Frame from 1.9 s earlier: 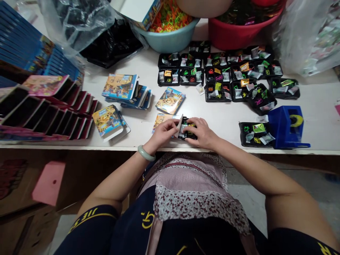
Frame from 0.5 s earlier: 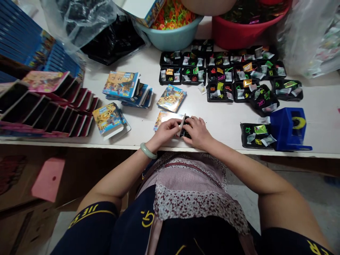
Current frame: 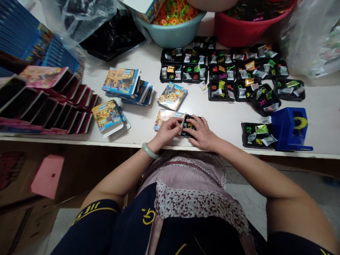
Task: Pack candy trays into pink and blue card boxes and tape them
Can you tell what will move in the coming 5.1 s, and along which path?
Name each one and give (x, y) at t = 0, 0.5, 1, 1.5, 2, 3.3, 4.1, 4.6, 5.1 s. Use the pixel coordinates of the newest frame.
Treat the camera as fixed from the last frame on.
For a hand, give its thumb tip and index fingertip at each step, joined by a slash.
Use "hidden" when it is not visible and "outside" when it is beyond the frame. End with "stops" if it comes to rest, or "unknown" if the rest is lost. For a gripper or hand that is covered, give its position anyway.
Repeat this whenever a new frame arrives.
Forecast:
blue printed card box: (167, 119) (170, 121) (172, 121) (173, 119) (172, 121) (172, 123) (177, 129) (177, 135) (177, 137)
black candy tray: (189, 125) (195, 127) (192, 125) (192, 125) (192, 125) (191, 126) (175, 122) (173, 126) (176, 127)
small white candy packet: (267, 120) (267, 120) (267, 120) (271, 114) (257, 112) hidden hidden hidden hidden
left hand: (184, 127)/(180, 131) (185, 128)/(182, 133) (187, 130)/(183, 134) (189, 127)/(183, 132) (188, 129)/(182, 133) (188, 132)/(183, 136) (169, 122)/(174, 117) (173, 134)/(175, 120) (175, 136)/(175, 122)
right hand: (190, 139)/(184, 131) (203, 127)/(199, 124) (208, 125)/(204, 124) (272, 111)/(268, 114) (249, 114)/(247, 112) (188, 134)/(187, 136) (182, 123)/(175, 117) (178, 125)/(174, 121) (173, 124)/(174, 125)

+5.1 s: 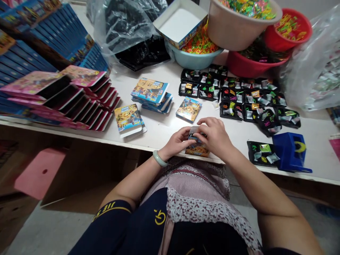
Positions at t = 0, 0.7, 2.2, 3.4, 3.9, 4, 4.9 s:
left hand: (196, 142)/(196, 130) (194, 143)/(191, 131) (192, 139)/(196, 136) (195, 144)/(196, 143) (191, 149)/(197, 142) (192, 146)/(196, 143) (189, 150)/(195, 144)
right hand: (195, 131)/(195, 133) (213, 141)/(211, 135) (214, 142)/(213, 141) (209, 146)/(209, 147) (210, 152)/(209, 146) (210, 150)/(209, 146) (208, 153)/(206, 148)

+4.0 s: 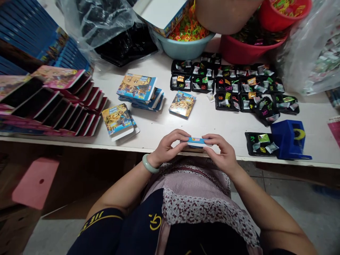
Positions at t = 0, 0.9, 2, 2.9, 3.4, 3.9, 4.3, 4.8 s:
blue printed card box: (195, 145) (194, 146) (191, 147) (193, 141) (191, 140) (200, 127) (204, 128) (205, 130)
left hand: (187, 146)/(190, 142) (184, 150)/(189, 143) (188, 145)/(185, 142) (186, 137)/(187, 133) (186, 139)/(187, 134) (197, 125)/(196, 120) (204, 127)/(206, 121) (204, 129)/(207, 122)
right hand: (206, 148)/(205, 144) (204, 150)/(201, 146) (196, 145)/(198, 142) (202, 142)/(202, 137) (200, 140)/(202, 135) (264, 138)/(262, 132) (303, 146)/(301, 146) (317, 149)/(307, 152)

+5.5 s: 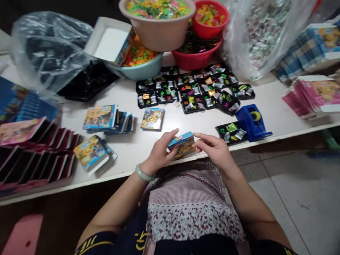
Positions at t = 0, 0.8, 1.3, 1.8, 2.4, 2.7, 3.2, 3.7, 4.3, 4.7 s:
blue printed card box: (182, 145) (162, 125) (149, 117) stops
blue printed card box: (92, 154) (92, 154) (92, 154) (96, 158) (83, 154) (115, 148) (181, 135) (181, 142) (180, 140) (157, 144)
left hand: (177, 145)/(180, 132) (142, 129)/(139, 121) (105, 171)/(87, 163) (88, 160)/(73, 159) (84, 149)/(68, 146) unknown
right hand: (198, 144)/(195, 138) (168, 129)/(173, 127) (157, 127)/(162, 125) (161, 154)/(163, 154) (202, 147)/(201, 147) (271, 129)/(267, 128) (271, 126)/(267, 130) (251, 140)/(249, 141) (187, 140)/(192, 124) (234, 142)/(231, 142)

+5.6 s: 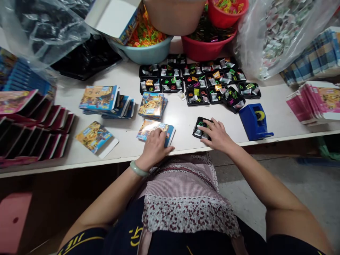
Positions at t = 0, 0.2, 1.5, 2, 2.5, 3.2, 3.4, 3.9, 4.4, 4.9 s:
blue printed card box: (156, 132) (156, 133) (161, 131) (160, 131) (164, 131) (172, 140) (169, 141) (167, 142) (167, 144) (167, 145)
black candy tray: (204, 129) (204, 129) (184, 136) (186, 135) (187, 136) (172, 129) (170, 131) (169, 134) hidden hidden
left hand: (173, 147)/(168, 138) (169, 146)/(167, 139) (173, 137)/(171, 141) (173, 137)/(171, 140) (177, 139)/(177, 143) (164, 138)/(161, 125) (160, 139)/(153, 124) (155, 135)/(157, 127) (160, 141)/(161, 141) (161, 149)/(162, 143)
right hand: (202, 139)/(198, 129) (203, 140)/(199, 129) (181, 147)/(177, 139) (190, 143)/(189, 143) (186, 142)/(185, 145) (179, 130)/(175, 123) (180, 137)/(177, 127) (180, 132)/(181, 126) (176, 138)/(176, 140) (178, 145)/(176, 143)

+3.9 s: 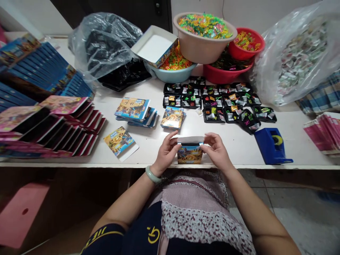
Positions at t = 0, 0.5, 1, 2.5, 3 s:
blue printed card box: (190, 152) (191, 155) (190, 155) (203, 142) (192, 135)
left hand: (180, 144)/(182, 138) (185, 151)/(185, 151) (183, 158)/(186, 153) (198, 145)/(206, 136) (180, 127)/(179, 122)
right hand: (203, 145)/(204, 140) (199, 150)/(199, 151) (200, 157)/(198, 155) (210, 145)/(207, 137) (199, 131)/(199, 130)

